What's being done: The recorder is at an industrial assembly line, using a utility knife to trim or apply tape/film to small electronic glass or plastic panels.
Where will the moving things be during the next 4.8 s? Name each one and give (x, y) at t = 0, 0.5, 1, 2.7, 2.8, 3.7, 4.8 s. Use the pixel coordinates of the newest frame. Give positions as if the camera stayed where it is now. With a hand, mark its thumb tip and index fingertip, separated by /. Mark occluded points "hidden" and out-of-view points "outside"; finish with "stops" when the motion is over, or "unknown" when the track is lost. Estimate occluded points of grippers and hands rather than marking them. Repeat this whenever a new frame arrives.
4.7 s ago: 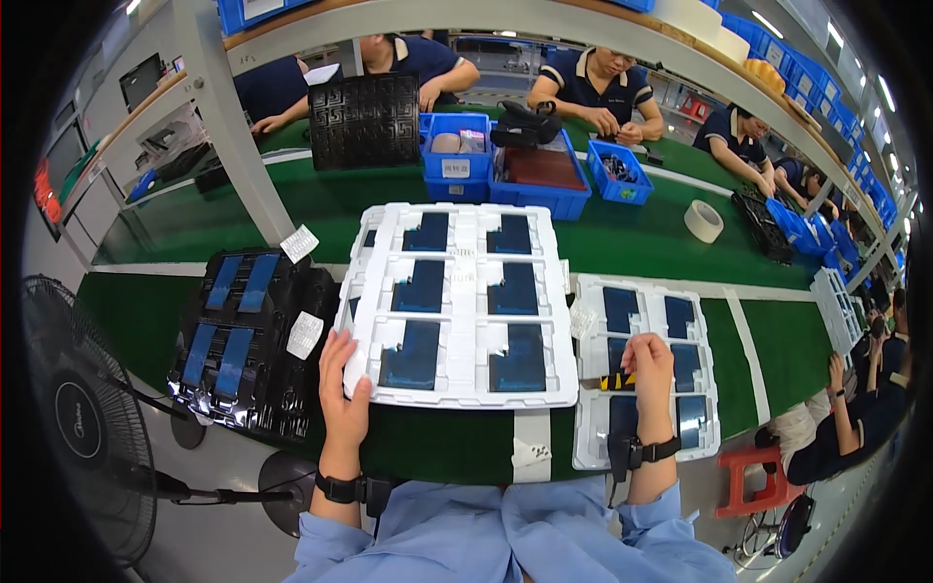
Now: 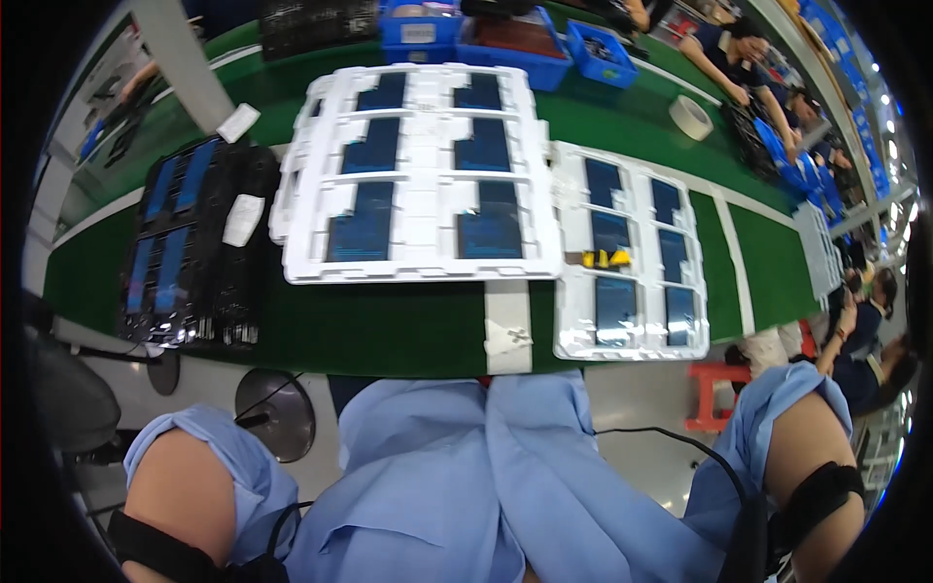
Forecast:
yellow and black utility knife: (599, 258) (599, 258) (599, 258) (658, 330) (656, 325) (600, 195) (540, 87)

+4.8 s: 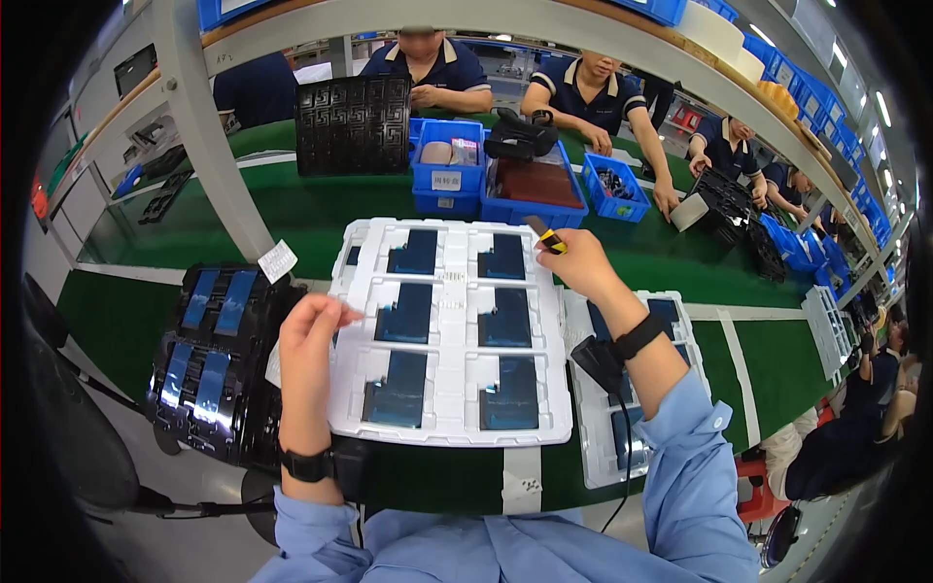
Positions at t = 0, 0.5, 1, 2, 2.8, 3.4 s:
yellow and black utility knife: (553, 242) (520, 231) (542, 249) (590, 249) (551, 395) (628, 404)
dark blue notched film panel: (503, 257) (503, 257) (488, 255) (553, 269) (498, 431) (480, 502)
left hand: (329, 307)/(340, 312) (365, 361)/(361, 339) (357, 358)/(357, 345) (342, 361)/(339, 331) (456, 394)/(485, 385) (467, 446)/(480, 452)
right hand: (539, 253)/(546, 249) (511, 245)/(533, 248) (514, 225)/(532, 239) (568, 252)/(577, 268) (518, 402)/(512, 401) (622, 417)/(602, 404)

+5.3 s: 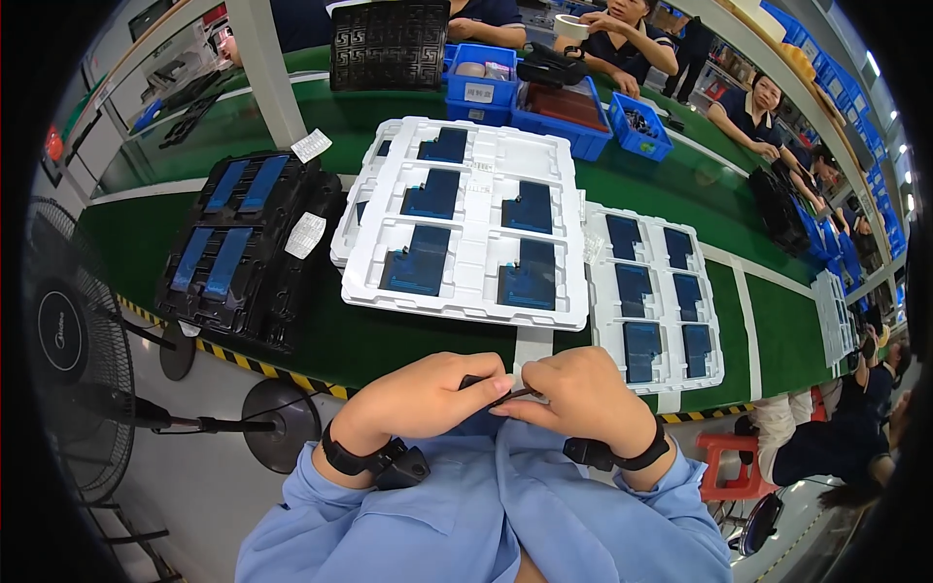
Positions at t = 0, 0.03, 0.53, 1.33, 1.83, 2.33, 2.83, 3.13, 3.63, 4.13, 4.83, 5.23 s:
yellow and black utility knife: (531, 391) (531, 391) (526, 393) (546, 369) (559, 378) (558, 374) (561, 371) (558, 374) stops
dark blue notched film panel: (478, 396) (478, 397) (476, 398) (486, 385) (497, 387) (499, 386) (500, 385) (499, 387) (505, 390) (499, 376) (434, 331) (410, 321)
left hand: (510, 382)/(487, 397) (509, 382)/(486, 397) (506, 371)/(491, 392) (526, 341)/(524, 364) (540, 344)/(539, 364) (538, 341)/(541, 361) (533, 342)/(538, 360) (532, 343)/(536, 361) (534, 369)/(534, 372) (519, 342)/(523, 348) (400, 285)/(422, 294) (359, 279)/(389, 283)
right hand: (503, 413)/(551, 394) (502, 413)/(551, 394) (501, 413)/(549, 397) (518, 385)/(559, 372) (534, 392)/(581, 378) (529, 391)/(579, 371) (529, 387)/(577, 370) (531, 386)/(577, 373) (534, 385)/(583, 375) (536, 388)/(585, 381) (555, 386)/(579, 398) (551, 386)/(579, 386)

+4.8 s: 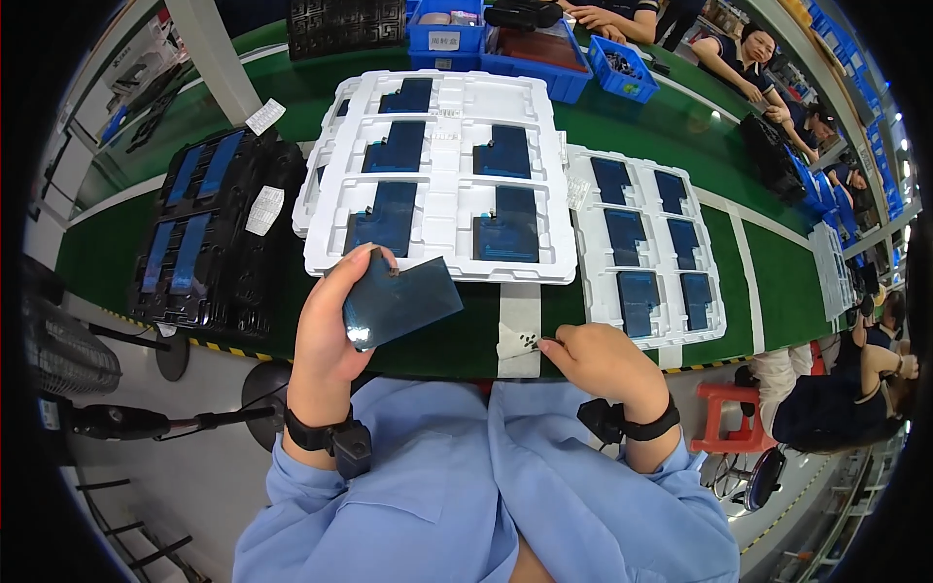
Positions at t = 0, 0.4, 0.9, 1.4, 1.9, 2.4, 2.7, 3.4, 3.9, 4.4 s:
yellow and black utility knife: (555, 343) (554, 337) (582, 262) (569, 106) (543, 89) (591, 85) (720, 206) (617, 365) (614, 395) hidden
dark blue notched film panel: (398, 300) (374, 292) (488, 225) (506, 102) stops
left hand: (360, 253)/(386, 259) (318, 251)/(350, 251) (451, 223)/(427, 174) (361, 209)/(381, 212) (270, 282)/(286, 288) (311, 281)/(321, 283) (297, 275)/(305, 275) (271, 254)/(272, 229) (267, 254)/(279, 237) (274, 246)/(288, 246)
right hand: (546, 347)/(572, 358) (541, 347)/(572, 345) (538, 269)/(539, 260) (535, 115)/(541, 112) (523, 103)/(531, 104) (570, 94)/(578, 92) (707, 203)/(705, 200) (599, 368)/(589, 339) (597, 380)/(608, 352) (775, 279)/(768, 274)

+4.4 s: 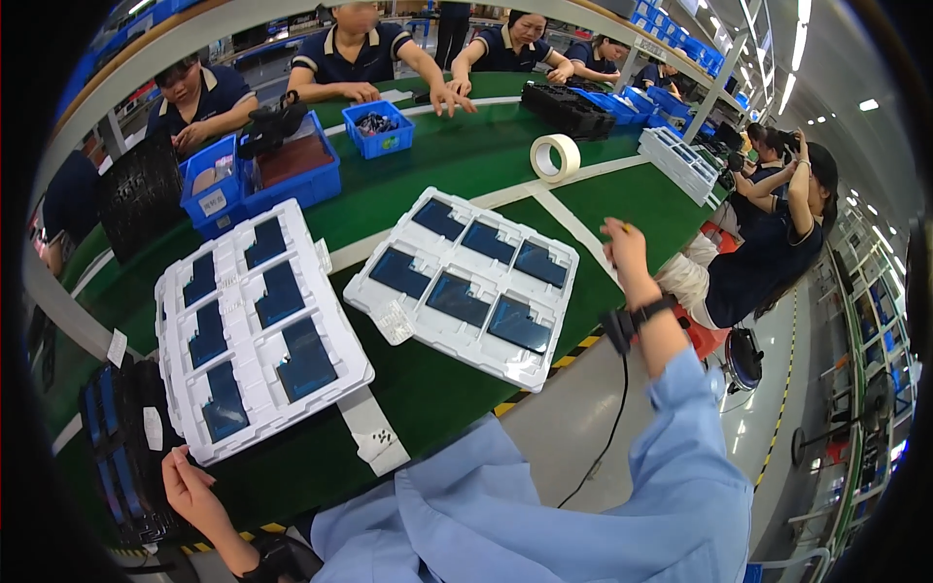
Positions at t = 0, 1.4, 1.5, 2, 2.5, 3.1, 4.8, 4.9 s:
yellow and black utility knife: hidden hidden hidden (533, 372) (583, 350) hidden hidden hidden
white tray of six blue panels: (469, 280) (469, 280) (469, 280) (471, 274) (493, 275) (495, 280) (539, 290) (540, 291)
roll of cream masking tape: (554, 157) (638, 205) (638, 216) stops
left hand: (174, 455)/(184, 450) (181, 458)/(193, 460) (188, 458)/(197, 459) (189, 471)/(202, 468) (191, 488)/(203, 480) (194, 475)/(207, 472) (257, 442)/(274, 443) (241, 445)/(260, 446)
right hand: (612, 221)/(604, 220) (651, 210)/(650, 221) (649, 223)/(649, 236) (518, 367)/(526, 356) (560, 360)/(570, 331) (586, 342)/(594, 347) (618, 335)/(604, 331) (614, 329)/(602, 326)

